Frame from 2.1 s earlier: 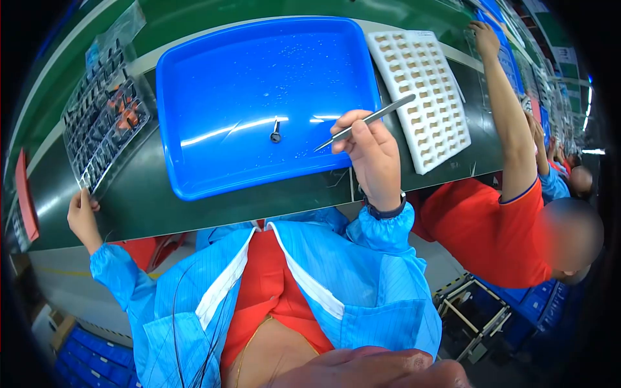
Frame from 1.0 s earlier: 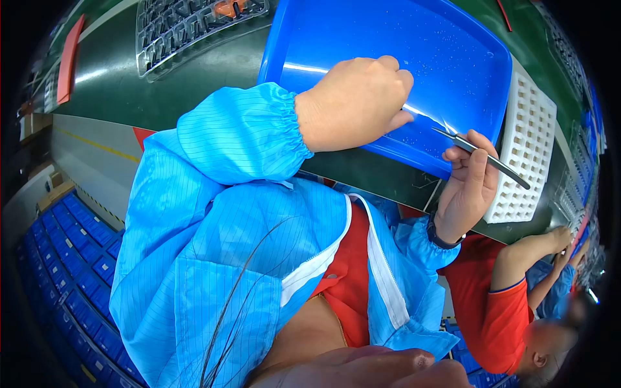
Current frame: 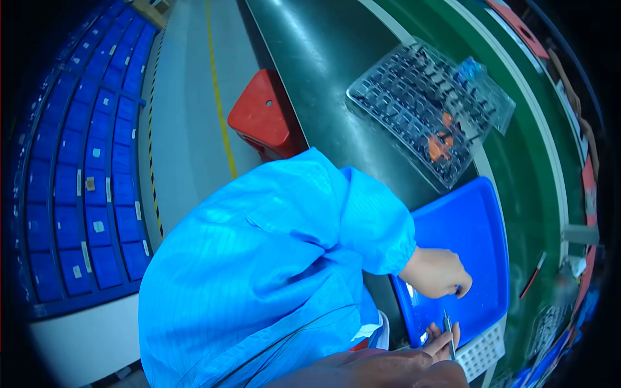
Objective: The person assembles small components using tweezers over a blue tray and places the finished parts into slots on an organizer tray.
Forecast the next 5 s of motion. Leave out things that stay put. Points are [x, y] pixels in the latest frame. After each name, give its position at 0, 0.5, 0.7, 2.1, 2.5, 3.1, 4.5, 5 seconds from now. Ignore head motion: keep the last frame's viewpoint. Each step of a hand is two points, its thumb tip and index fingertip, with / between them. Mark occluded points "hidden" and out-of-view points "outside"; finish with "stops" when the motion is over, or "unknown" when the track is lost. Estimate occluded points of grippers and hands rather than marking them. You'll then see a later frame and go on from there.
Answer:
metal tweezers: [449, 333] [456, 343] [451, 338] hidden [455, 335] stops

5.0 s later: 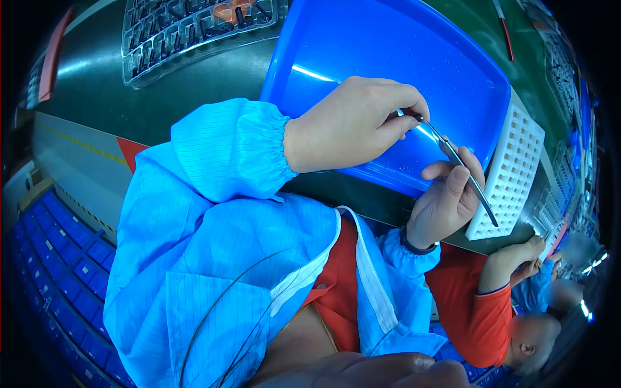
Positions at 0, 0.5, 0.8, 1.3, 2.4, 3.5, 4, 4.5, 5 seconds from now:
metal tweezers: [464, 171] [493, 189] [483, 202] [474, 184] [468, 180] [463, 178] [464, 178] [465, 178] [485, 218]
small black earbud part: [413, 115] [416, 123] [415, 135] [416, 127] [416, 131] [415, 128] [416, 127] [417, 129] [456, 138]
left hand: [410, 123]/[423, 115] [412, 129]/[420, 124] [410, 140]/[419, 135] [410, 133]/[418, 126] [409, 135]/[422, 128] [413, 134]/[424, 127] [413, 135]/[425, 128] [414, 137]/[425, 127] [444, 136]/[450, 125]
right hand: [466, 172]/[463, 144] [492, 185]/[492, 164] [481, 194]/[481, 178] [460, 169]/[462, 152] [456, 165]/[456, 148] [462, 177]/[460, 152] [462, 177]/[460, 154] [464, 179]/[462, 155] [483, 215]/[485, 195]

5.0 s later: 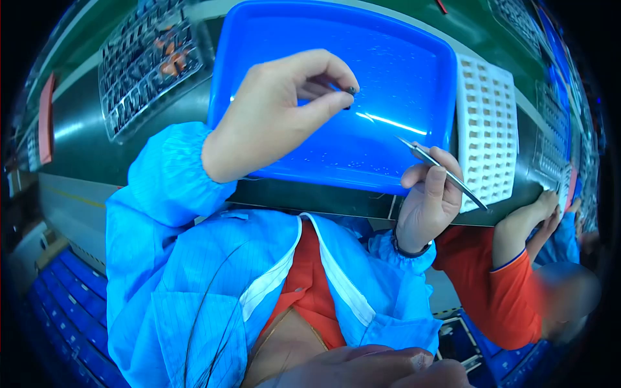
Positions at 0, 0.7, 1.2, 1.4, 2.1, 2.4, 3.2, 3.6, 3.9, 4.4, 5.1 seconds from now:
metal tweezers: [443, 172] [493, 214] [489, 204] [489, 202] [487, 198] [483, 188] [409, 147] [432, 145] [425, 145] [407, 138] [398, 131]
small black earbud part: [348, 94] [524, 90] [517, 89] [518, 93] stops
small black earbud part: hidden hidden hidden hidden hidden hidden [184, 62] [172, 53] [235, 71] [328, 111] [321, 106]
left hand: [345, 100]/[349, 87] [520, 82]/[517, 78] [512, 82]/[511, 78] [511, 87]/[511, 85] [488, 38]/[488, 35] outside [176, 60]/[177, 52] [174, 60]/[170, 53] [239, 71]/[238, 57] [325, 115]/[332, 107] [317, 110]/[327, 105]
right hand: [440, 169]/[435, 147] [493, 211]/[491, 194] [487, 201]/[486, 185] [487, 198]/[485, 182] [484, 195]/[481, 177] [482, 186]/[474, 164] [407, 146]/[396, 118] [422, 136]/[420, 118] [413, 139]/[413, 123] [385, 126]/[383, 110] [377, 121]/[376, 104]

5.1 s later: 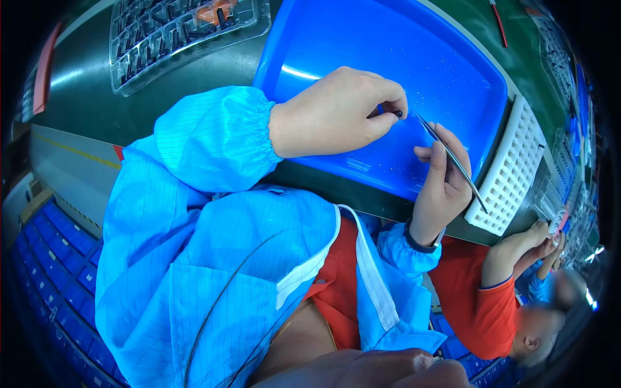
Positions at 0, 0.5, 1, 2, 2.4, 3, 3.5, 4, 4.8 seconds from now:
metal tweezers: [454, 160] [453, 158] [462, 169] [457, 162] [459, 163] [468, 169] [456, 158] [453, 158] [462, 162]
left hand: [389, 116]/[397, 112] [390, 116]/[396, 113] [395, 114]/[402, 110] [400, 117]/[410, 109] [401, 117]/[408, 110] [398, 115]/[405, 109] [394, 109]/[400, 104] unknown
right hand: [438, 145]/[440, 127] [439, 143]/[439, 126] [452, 157]/[450, 135] [455, 161]/[450, 134] [458, 160]/[454, 137] [464, 162]/[462, 140] [443, 144]/[444, 128] [437, 144]/[437, 126] [459, 158]/[455, 136]

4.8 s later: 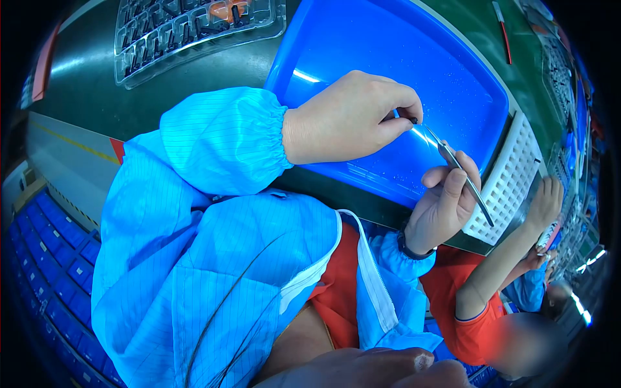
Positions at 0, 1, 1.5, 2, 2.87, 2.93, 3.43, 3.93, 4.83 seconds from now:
metal tweezers: [464, 176] [458, 172] [458, 172] [473, 208] [472, 231] [472, 232] [472, 230] [474, 227] [448, 193]
small black earbud part: [410, 119] [410, 120] [410, 120] [434, 120] [540, 158] [538, 158] [533, 155] stops
left hand: [405, 122]/[410, 118] [405, 123]/[410, 118] [404, 126]/[413, 117] [435, 124]/[438, 115] [540, 152]/[539, 150] [539, 151]/[538, 148] [535, 137]/[538, 133] outside [229, 13]/[207, 20]
right hand: [461, 172]/[459, 151] [455, 168]/[452, 147] [456, 170]/[453, 148] [471, 205]/[471, 185] [468, 229]/[469, 216] [468, 229]/[469, 217] [468, 227]/[469, 214] [477, 233]/[477, 212] [447, 190]/[444, 162]

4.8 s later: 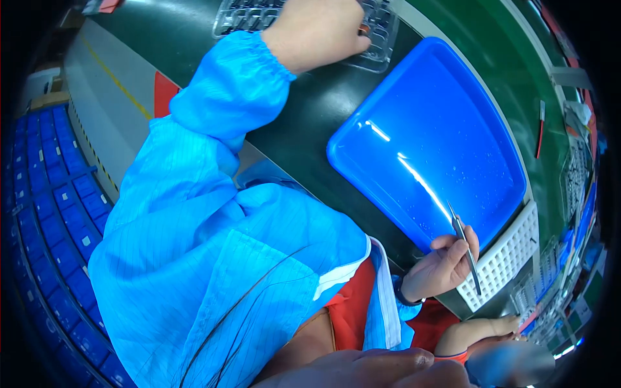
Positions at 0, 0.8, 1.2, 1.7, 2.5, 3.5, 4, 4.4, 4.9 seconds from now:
metal tweezers: [467, 248] [475, 240] [472, 235] [473, 239] [489, 246] [479, 232] stops
small black earbud part: [363, 31] [456, 162] [456, 182] hidden hidden [452, 179] stops
left hand: [360, 39]/[338, 33] [451, 160]/[455, 157] [450, 183]/[455, 180] unknown
right hand: [467, 245]/[470, 224] [470, 225]/[474, 214] [465, 223]/[470, 212] [466, 223]/[471, 212] [486, 230]/[489, 220] [472, 218]/[476, 207] unknown

